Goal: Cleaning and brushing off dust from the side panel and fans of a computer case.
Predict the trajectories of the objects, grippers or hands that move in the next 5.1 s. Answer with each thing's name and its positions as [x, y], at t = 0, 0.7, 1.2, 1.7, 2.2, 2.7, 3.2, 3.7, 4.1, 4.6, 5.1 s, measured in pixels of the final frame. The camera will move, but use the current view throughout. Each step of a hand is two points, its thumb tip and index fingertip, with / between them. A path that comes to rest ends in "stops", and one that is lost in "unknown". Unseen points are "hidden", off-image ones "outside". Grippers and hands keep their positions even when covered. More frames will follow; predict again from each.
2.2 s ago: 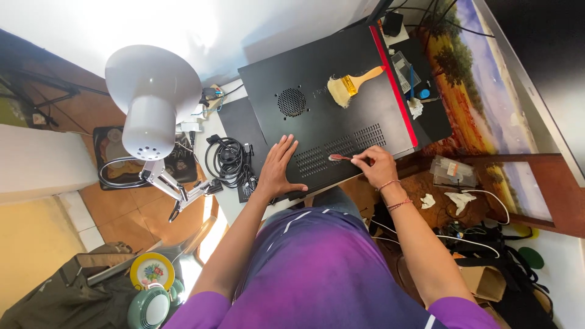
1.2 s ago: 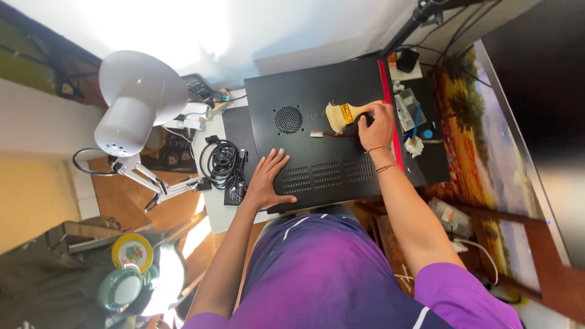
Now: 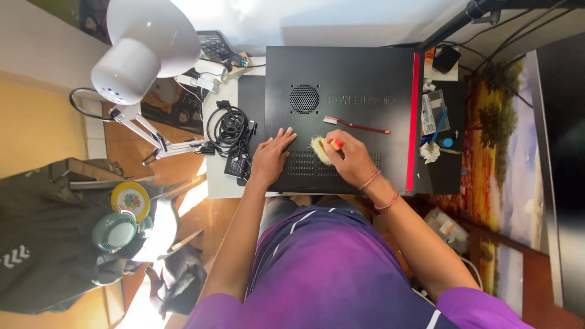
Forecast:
red toothbrush: [357, 126] [357, 126] [357, 126] [357, 126] [357, 126] [357, 126] [357, 126] [357, 126] [357, 126] [357, 126] [345, 140]
wide paintbrush with wooden handle: [327, 148] [297, 163] [305, 165] [307, 168] [303, 166] [290, 168] [278, 174] [367, 125] [369, 106] [373, 101] [373, 101]
left hand: [286, 154]/[294, 134] [280, 142]/[300, 132] [288, 142]/[299, 128] [286, 139]/[298, 129] [286, 138]/[298, 129] [285, 136]/[298, 128] [287, 137]/[299, 127] [289, 154]/[296, 126] [288, 155]/[294, 129] [315, 162]/[309, 132] [331, 169]/[319, 128]
right hand: [327, 146]/[328, 140] [282, 178]/[287, 162] [294, 174]/[296, 165] [295, 176]/[298, 169] [289, 177]/[291, 164] [278, 178]/[278, 173] [269, 181]/[269, 175] [381, 124]/[381, 123] [377, 104]/[395, 101] [378, 122]/[384, 111] [356, 147]/[354, 141]

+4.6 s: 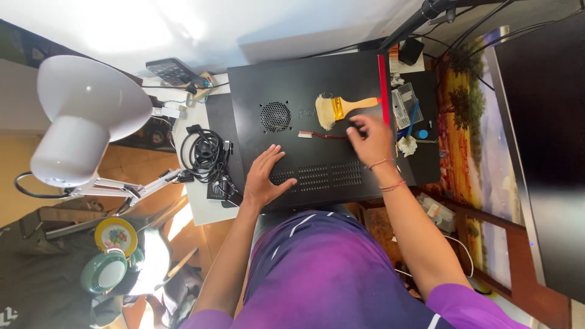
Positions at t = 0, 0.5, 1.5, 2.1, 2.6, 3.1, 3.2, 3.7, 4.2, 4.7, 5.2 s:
red toothbrush: [332, 137] [321, 155] [316, 178] [319, 184] [317, 185] [324, 187] [317, 193] [324, 185] [330, 188] [319, 194] [331, 189]
left hand: [294, 181]/[283, 153] [311, 186]/[292, 148] [292, 205]/[294, 154] [290, 209]/[289, 157] stops
right hand: [349, 131]/[353, 119] [332, 159]/[329, 153] [328, 180]/[317, 174] [328, 189]/[321, 180] [324, 190]/[319, 181] [324, 190]/[327, 184] [320, 191]/[323, 190] [325, 182]/[336, 186] [332, 185]/[344, 187] [321, 191]/[331, 192] [334, 185]/[344, 188]

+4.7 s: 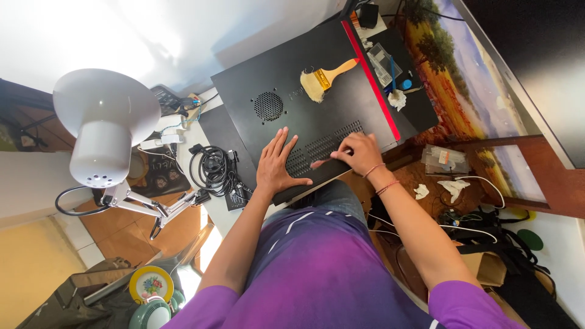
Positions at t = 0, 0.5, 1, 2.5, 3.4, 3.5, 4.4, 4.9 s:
red toothbrush: [333, 157] [342, 148] [337, 157] [354, 153] [345, 145] [340, 150] [349, 153] [358, 150]
right hand: [333, 156]/[343, 154] [343, 147]/[353, 146] [337, 155]/[350, 155] [354, 153]/[366, 154] [344, 145]/[357, 145] [340, 149]/[354, 149] [349, 152]/[363, 152] [358, 149]/[372, 151]

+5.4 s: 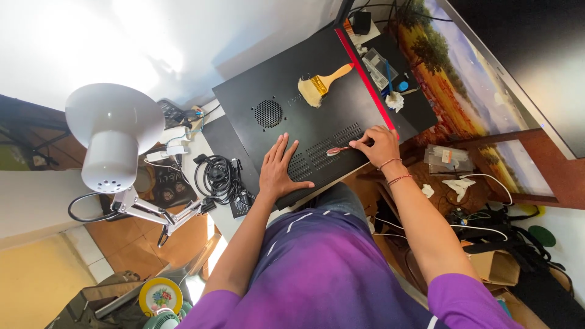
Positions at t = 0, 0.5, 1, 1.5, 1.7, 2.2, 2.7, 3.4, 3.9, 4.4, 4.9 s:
red toothbrush: [351, 146] [330, 157] [344, 144] [349, 143] [344, 148] [344, 146] [349, 139] [343, 142] [348, 147] [336, 144] [331, 137]
right hand: [352, 145]/[366, 146] [329, 155]/[342, 154] [344, 143]/[357, 144] [349, 140]/[363, 142] [345, 146]/[358, 148] [344, 144]/[357, 146] [349, 136]/[363, 140] [343, 140]/[357, 144] [348, 145]/[361, 147] [335, 142]/[349, 143] [331, 134]/[346, 136]

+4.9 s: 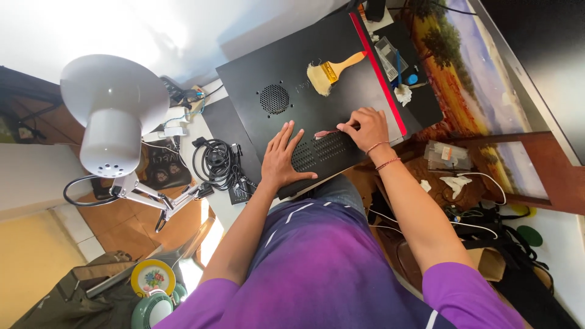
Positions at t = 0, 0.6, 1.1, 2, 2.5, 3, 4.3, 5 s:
red toothbrush: [339, 130] [361, 133] [365, 142] [377, 140] [388, 135] [394, 137] [372, 130] [378, 130]
right hand: [339, 126]/[354, 130] [363, 132]/[375, 136] [365, 142]/[380, 146] [377, 138]/[391, 144] [388, 134]/[401, 141] [394, 135]/[406, 144] [371, 129]/[385, 135] [377, 129]/[391, 135]

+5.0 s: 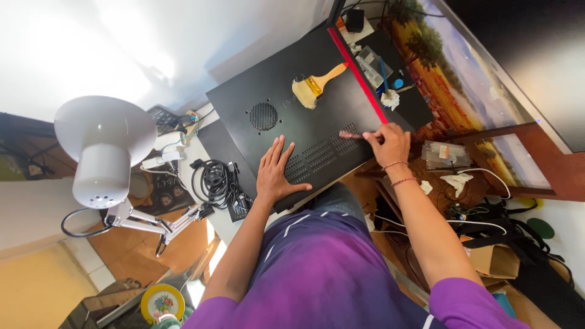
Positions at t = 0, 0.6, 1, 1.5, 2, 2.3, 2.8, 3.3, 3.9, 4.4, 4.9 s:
red toothbrush: [365, 136] [380, 140] [363, 121] [294, 107] stops
wide paintbrush with wooden handle: [317, 84] [317, 84] [317, 84] [316, 82] [321, 79] [292, 168] [354, 124] [364, 131] [385, 117] [411, 102] [350, 141]
left hand: [311, 189]/[290, 142] [310, 188]/[289, 141] [310, 186]/[288, 140] [309, 183]/[285, 142] [261, 159]/[265, 146] stops
right hand: [364, 135]/[379, 139] [381, 139]/[394, 147] [367, 119]/[377, 123] [329, 78]/[323, 68] [334, 91]/[335, 82] [304, 163]/[301, 157] [360, 130]/[361, 122] [374, 130]/[371, 123] [399, 118]/[393, 111] [420, 105]/[421, 99] [357, 141]/[362, 136]

